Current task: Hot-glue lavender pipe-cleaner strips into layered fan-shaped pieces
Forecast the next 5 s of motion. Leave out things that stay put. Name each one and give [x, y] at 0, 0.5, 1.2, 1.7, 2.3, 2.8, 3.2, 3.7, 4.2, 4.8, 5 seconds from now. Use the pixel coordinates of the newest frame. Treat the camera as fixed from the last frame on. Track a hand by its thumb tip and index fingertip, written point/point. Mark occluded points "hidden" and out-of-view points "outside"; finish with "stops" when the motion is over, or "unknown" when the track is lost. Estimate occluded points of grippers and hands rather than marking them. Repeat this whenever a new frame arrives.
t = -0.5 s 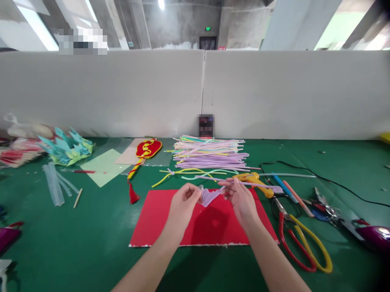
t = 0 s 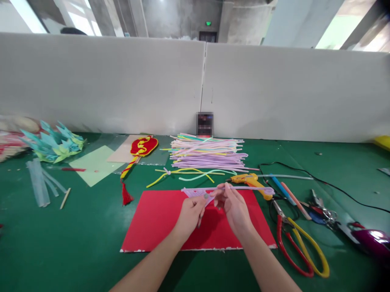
lavender pipe cleaner with looped end: [232, 188] [227, 192] [235, 187] [235, 187] [248, 190] [275, 186] [286, 192] [239, 182] [226, 185] [224, 189] [224, 189]
left hand: [206, 194]/[202, 215] [202, 191]/[206, 190] [204, 195]/[203, 208] [206, 196]/[205, 203] [230, 217]/[231, 210] [251, 220]/[250, 203] [250, 226]/[256, 217] [208, 189]/[206, 176] [205, 185]/[203, 178] [205, 186]/[203, 186] [207, 189]/[204, 189]
right hand: [226, 185]/[219, 188] [211, 194]/[209, 192] [224, 186]/[220, 186] [223, 186]/[220, 186] [225, 185]/[221, 185] [237, 171]/[235, 169] [255, 172]/[252, 171] [230, 179]/[223, 180] [221, 183]/[216, 184] [213, 188]/[211, 185] [212, 188]/[211, 187]

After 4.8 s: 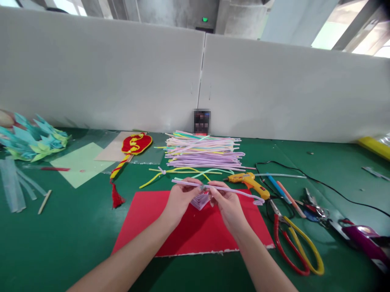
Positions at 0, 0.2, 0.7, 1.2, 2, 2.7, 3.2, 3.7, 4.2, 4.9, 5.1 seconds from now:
lavender pipe cleaner with looped end: [222, 189] [222, 189] [224, 188] [226, 184] [223, 179] [228, 179] [240, 178] [241, 180] [238, 180] [237, 182] [240, 181]
left hand: [203, 187]/[201, 186] [205, 190]/[201, 189] [206, 188]/[202, 186] [207, 190]/[203, 190] [207, 194]/[206, 194] [206, 192]/[204, 188] [186, 172]/[179, 190] [187, 177]/[195, 172] [197, 186]/[189, 196] [194, 201]/[192, 192] [194, 201]/[191, 193]
right hand: [212, 189]/[209, 185] [211, 188]/[209, 187] [212, 187]/[208, 188] [213, 188]/[209, 192] [212, 189]/[213, 193] [212, 187]/[213, 191] [227, 180]/[225, 184] [231, 180]/[226, 185] [227, 184]/[225, 193] [230, 183]/[227, 191] [232, 183]/[226, 188]

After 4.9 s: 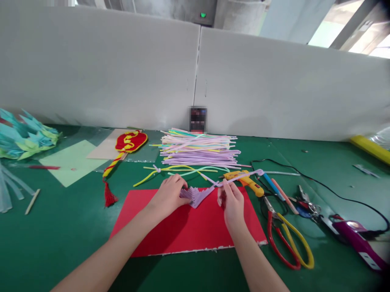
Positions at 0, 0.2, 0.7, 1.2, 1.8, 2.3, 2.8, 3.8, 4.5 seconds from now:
lavender pipe cleaner with looped end: [232, 180] [235, 179] [219, 180] [210, 183] [209, 182] [210, 183] [211, 182] [221, 179] [219, 180]
lavender fan-shaped pipe-cleaner piece: [195, 196] [195, 197] [191, 177] [193, 181] [196, 186] [196, 187] [196, 187] [203, 179] [201, 180]
left hand: [189, 199]/[187, 190] [188, 199]/[186, 192] [182, 181]/[180, 175] [183, 183]/[187, 171] [186, 187]/[191, 175] [186, 188]/[192, 175] [187, 186]/[192, 172] [191, 178]/[192, 176] [187, 175]/[188, 172]
right hand: [225, 181]/[222, 190] [226, 181]/[220, 187] [209, 188]/[205, 195] [202, 193]/[198, 199] [203, 192]/[198, 194] [203, 192]/[199, 194] [202, 193]/[200, 195] [211, 187]/[206, 188] [209, 188]/[205, 188]

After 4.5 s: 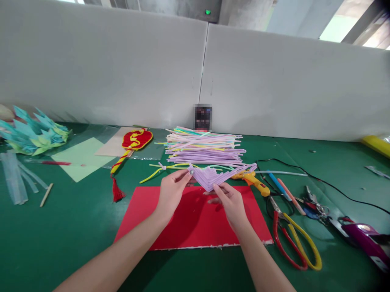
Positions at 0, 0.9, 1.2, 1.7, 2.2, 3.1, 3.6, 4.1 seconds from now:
left hand: [192, 172]/[193, 170] [194, 174]/[194, 170] [195, 175]/[195, 173] [196, 175]/[196, 173] [194, 175]/[196, 175] [197, 177]/[197, 174] [196, 176]/[196, 175] [199, 179]/[199, 175]

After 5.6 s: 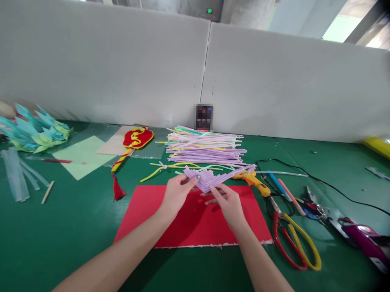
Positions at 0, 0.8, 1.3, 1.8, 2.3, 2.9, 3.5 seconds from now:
lavender pipe cleaner with looped end: [223, 179] [223, 180] [223, 181] [224, 182] [224, 185] [224, 197] [221, 200]
lavender fan-shaped pipe-cleaner piece: [205, 179] [206, 179] [206, 179] [206, 181] [207, 185] [206, 199] [204, 199]
left hand: [199, 178]/[200, 178] [199, 177]/[200, 175] [199, 177]/[200, 175] [200, 178]/[201, 176] [202, 181]/[201, 179] [202, 197]/[199, 194] [201, 195]/[198, 192]
right hand: [211, 187]/[207, 187] [220, 183]/[217, 187] [222, 182]/[220, 185] [226, 180]/[222, 185] [225, 181]/[221, 186] [224, 194]/[224, 198] [218, 207]/[215, 206]

